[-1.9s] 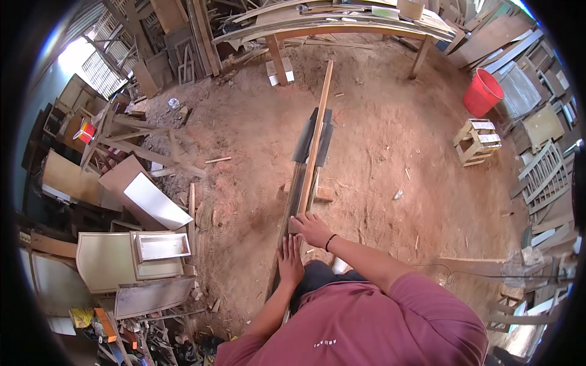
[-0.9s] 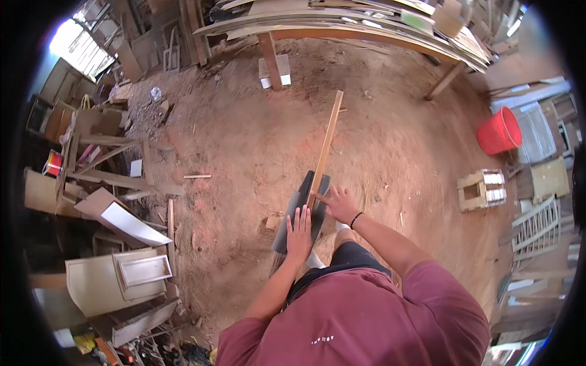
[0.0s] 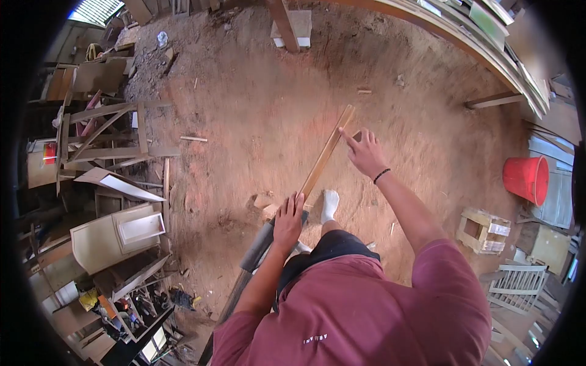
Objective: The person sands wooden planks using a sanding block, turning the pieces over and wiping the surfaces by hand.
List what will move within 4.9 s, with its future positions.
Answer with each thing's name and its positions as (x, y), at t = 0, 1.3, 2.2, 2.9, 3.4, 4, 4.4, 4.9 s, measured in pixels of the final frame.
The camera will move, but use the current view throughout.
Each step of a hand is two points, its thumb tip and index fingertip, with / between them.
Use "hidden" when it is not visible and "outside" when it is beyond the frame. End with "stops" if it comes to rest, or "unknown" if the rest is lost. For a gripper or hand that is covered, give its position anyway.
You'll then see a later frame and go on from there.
long wooden plank: (305, 190) (290, 229) (287, 227) (287, 224) (306, 190) stops
sanding block: (357, 138) (281, 214) (306, 180) (332, 125) (368, 183) (365, 216) (347, 222) (295, 254)
left hand: (298, 216)/(300, 194) (290, 233)/(280, 226) (290, 231)/(281, 227) (290, 231)/(280, 229) (298, 216)/(299, 196) (351, 143)/(349, 114) (307, 221)/(304, 195) (252, 296)/(249, 285)
right hand: (353, 150)/(341, 128) (291, 220)/(281, 202) (308, 190)/(301, 180) (330, 136)/(325, 122) (367, 175)/(368, 174) (365, 207)/(367, 206) (349, 209)/(348, 207) (293, 240)/(300, 243)

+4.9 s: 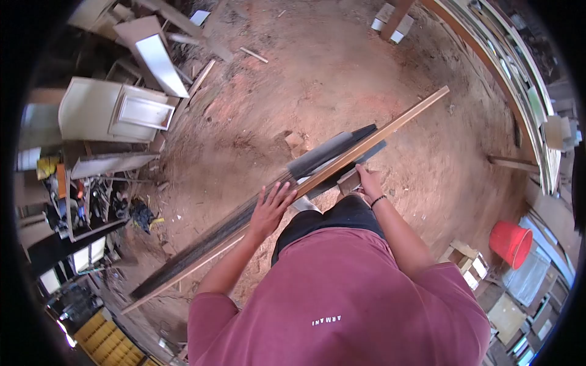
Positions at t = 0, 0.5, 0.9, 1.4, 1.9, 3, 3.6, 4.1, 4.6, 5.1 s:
long wooden plank: (303, 188) (269, 213) (261, 214) (240, 236) (202, 258) (244, 218) (189, 263) (190, 267) (191, 265) (197, 263)
left hand: (284, 209)/(293, 191) (243, 239)/(232, 226) (240, 238)/(232, 231) (241, 239)/(233, 233) (231, 249)/(222, 239) (210, 257)/(199, 239) (190, 271)/(174, 255) (184, 280)/(177, 270) (186, 277)/(181, 270) (192, 275)/(189, 268)
right hand: (355, 165)/(357, 173) (356, 165)/(357, 165) (357, 165)/(352, 168) (250, 243)/(238, 230) (231, 249)/(226, 239) (208, 255)/(213, 236) (210, 254)/(199, 247) (223, 255)/(211, 241) (223, 254)/(216, 240) (231, 254)/(222, 241)

